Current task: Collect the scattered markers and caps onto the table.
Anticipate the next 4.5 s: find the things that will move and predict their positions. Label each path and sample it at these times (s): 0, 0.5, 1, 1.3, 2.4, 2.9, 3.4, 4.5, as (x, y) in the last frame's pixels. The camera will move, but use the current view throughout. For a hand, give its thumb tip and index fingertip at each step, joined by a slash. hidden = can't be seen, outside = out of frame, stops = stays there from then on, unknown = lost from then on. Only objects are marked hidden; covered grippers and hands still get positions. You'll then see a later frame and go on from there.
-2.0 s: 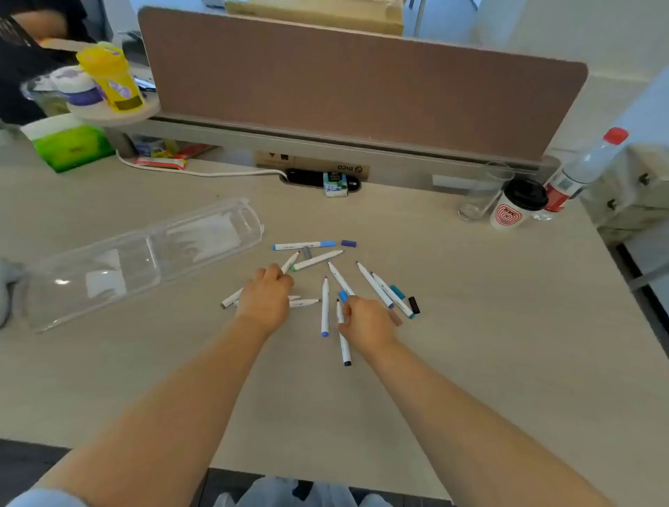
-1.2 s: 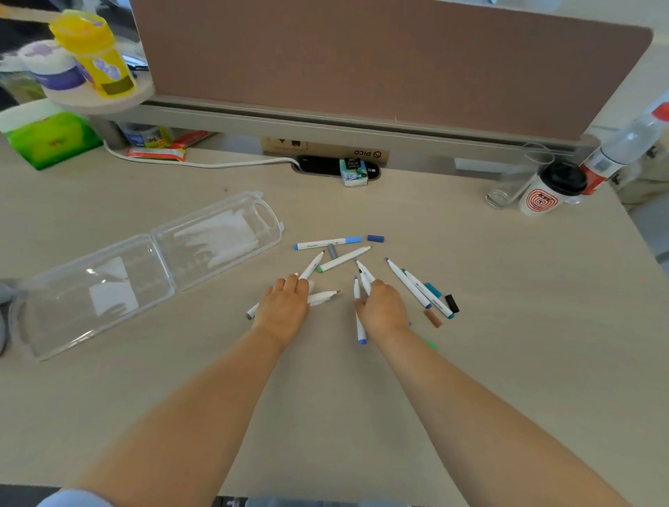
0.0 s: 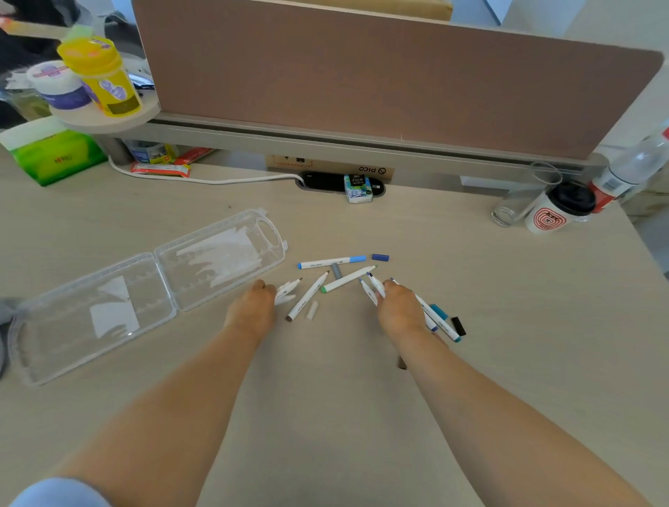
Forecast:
bunch of white markers: (286, 292) (311, 282) (319, 280) (333, 275) (362, 274) (348, 251) (349, 253) (483, 333)
bunch of white markers: (374, 291) (374, 292) (387, 290) (397, 286) (419, 282) (405, 286) (411, 278) (556, 362)
left hand: (262, 305)/(267, 297) (293, 294)/(289, 282) (308, 291)/(301, 287) (317, 288)/(310, 277) (348, 283)/(343, 274) (328, 262)/(332, 251) (331, 260)/(331, 252) (493, 338)/(488, 335)
right hand: (387, 296)/(382, 301) (383, 303)/(385, 307) (391, 299)/(395, 282) (405, 295)/(403, 287) (421, 290)/(430, 287) (411, 296)/(416, 298) (406, 289)/(417, 291) (536, 357)/(544, 362)

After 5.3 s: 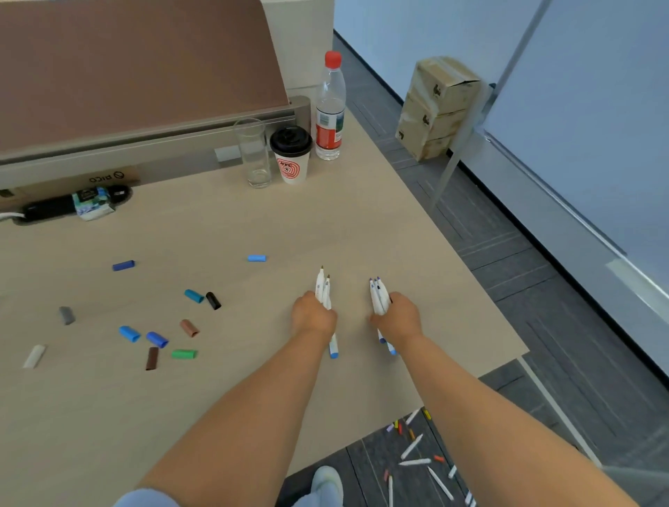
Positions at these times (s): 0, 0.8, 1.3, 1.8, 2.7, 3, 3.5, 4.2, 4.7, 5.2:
bunch of white markers: (325, 303) (331, 313) (337, 310) stops
bunch of white markers: (382, 305) (367, 312) (359, 316) (390, 308) stops
handful of marker caps: (146, 338) (146, 338) (146, 338) (146, 338) (141, 340) (133, 336) (161, 346) (164, 341) (143, 329) (148, 339)
handful of marker caps: (195, 324) (195, 324) (195, 324) (195, 324) (191, 298) (191, 299) (173, 316) (185, 323) (171, 335) (160, 354)
left hand: (329, 308)/(317, 304) (319, 319)/(310, 303) (275, 308)/(275, 301) (186, 301)/(201, 272) (111, 325)/(128, 301) (134, 333)/(135, 319) (114, 341)/(116, 331) (154, 337)/(169, 318) (121, 338)/(127, 333) (118, 349)/(121, 351)
right hand: (375, 318)/(381, 311) (379, 319)/(379, 307) (351, 301)/(344, 293) (265, 276)/(252, 253) (212, 286)/(226, 283) (211, 295)/(224, 288) (194, 310)/(203, 312) (203, 319)/(211, 324) (187, 331)/(194, 336) (170, 338)/(192, 343)

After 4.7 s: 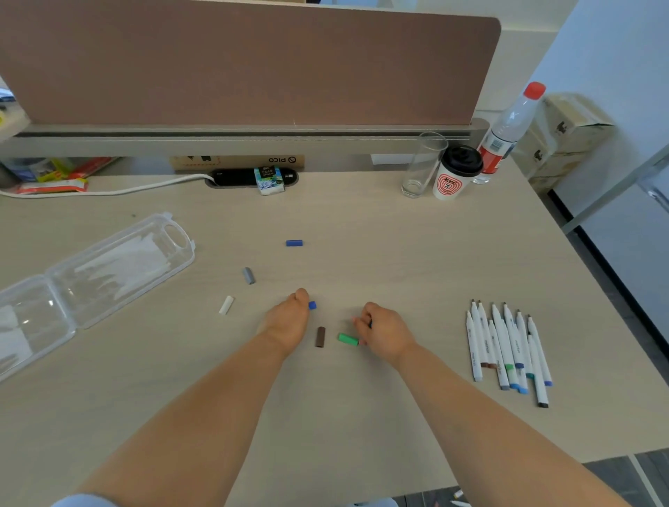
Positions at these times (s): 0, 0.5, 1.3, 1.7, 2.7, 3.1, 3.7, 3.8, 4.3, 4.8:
handful of marker caps: (311, 305) (314, 315) (317, 330) (271, 316) (218, 294) (209, 276) (232, 260) (230, 262) (261, 269) (254, 277)
handful of marker caps: (368, 322) (353, 336) (347, 332) (319, 312) (241, 268) (243, 270) (281, 236) (287, 235) (308, 262) (340, 283)
left hand: (300, 309)/(300, 305) (298, 318)/(293, 320) (317, 327)/(305, 321) (264, 314)/(258, 309) (216, 290)/(206, 293) (200, 276)/(205, 267) (237, 252)/(229, 258) (235, 253)/(227, 261) (265, 261)/(257, 271) (256, 264)/(239, 258)
right hand: (354, 319)/(367, 326) (343, 321)/(353, 330) (340, 329)/(351, 322) (316, 314)/(321, 309) (239, 266)/(252, 267) (250, 269)/(262, 268) (297, 242)/(291, 232) (297, 247)/(294, 242) (316, 268)/(316, 271) (336, 277)/(338, 285)

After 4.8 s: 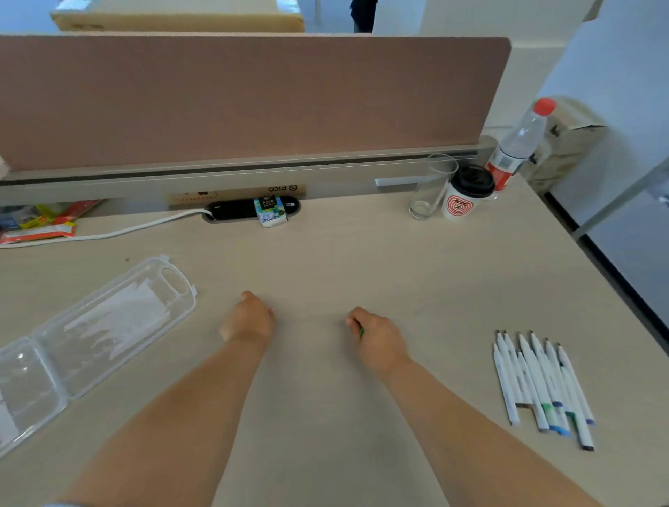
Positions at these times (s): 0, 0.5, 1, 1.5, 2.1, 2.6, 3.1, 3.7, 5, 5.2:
handful of marker caps: (261, 321) (254, 328) (246, 350) (294, 358) (524, 437) (537, 444) (537, 444) (541, 442) (544, 487) (544, 487)
handful of marker caps: (360, 329) (354, 337) (365, 352) (393, 363) (573, 443) (570, 448) (572, 441) (586, 451) (593, 459) (593, 459)
left hand: (262, 307)/(244, 300) (249, 333)/(245, 328) (243, 351)/(241, 350) (300, 359)/(291, 354) (525, 434)/(515, 415) (522, 467)/(529, 443) (549, 455)/(532, 426) (544, 445)/(528, 418) outside outside
right hand: (352, 317)/(353, 325) (344, 325)/(344, 331) (358, 345)/(354, 349) (386, 355)/(384, 358) (559, 432)/(563, 434) (560, 438)/(562, 423) (554, 437)/(573, 426) (571, 440)/(586, 429) outside outside

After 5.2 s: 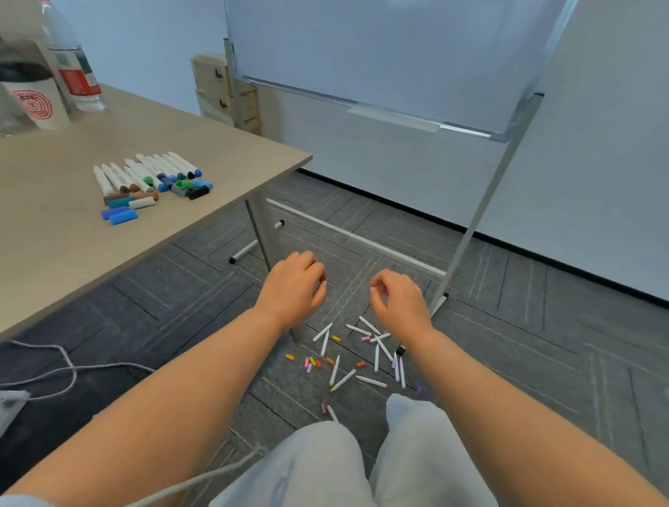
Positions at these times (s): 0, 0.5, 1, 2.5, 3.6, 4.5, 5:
bunch of white markers with bright tips: (336, 372) (336, 372) (336, 372) (338, 374) (333, 363) (371, 347) (375, 347)
bunch of white markers with bright tips: (383, 350) (383, 350) (383, 350) (366, 385) (345, 386) (400, 369) (401, 366)
left hand: (323, 281)/(318, 280) (365, 316)/(362, 314) (342, 350)/(342, 348) (327, 383)/(330, 375) (335, 368)/(329, 372) (374, 353)/(367, 353) (376, 353)/(369, 351)
right hand: (373, 286)/(370, 286) (399, 322)/(397, 324) (368, 344)/(366, 346) (371, 382)/(370, 378) (348, 379)/(347, 374) (393, 371)/(400, 372) (393, 359)/(394, 359)

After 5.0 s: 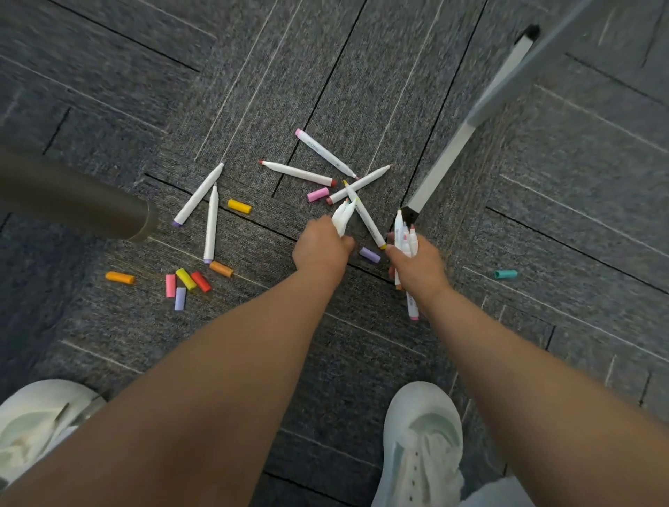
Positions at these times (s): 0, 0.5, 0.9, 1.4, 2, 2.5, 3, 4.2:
bunch of white markers with bright tips: (343, 217) (224, 193) (212, 196) (208, 174) (223, 160) (318, 178) (281, 190) (242, 167)
bunch of white markers with bright tips: (406, 251) (362, 202) (345, 189) (376, 186) (376, 179) (395, 162) (373, 158) (331, 150)
left hand: (347, 234)/(330, 227) (223, 212)/(204, 202) (215, 217)/(193, 209) (206, 194)/(190, 178) (220, 179)/(202, 166) (290, 178)/(305, 163) (260, 192)/(273, 179) (249, 178)/(235, 181)
right hand: (388, 246)/(390, 244) (354, 216)/(370, 202) (334, 200)/(344, 200) (357, 173)/(372, 185) (358, 178)/(369, 190) (372, 164)/(386, 162) (356, 166)/(365, 159) (314, 172)/(333, 150)

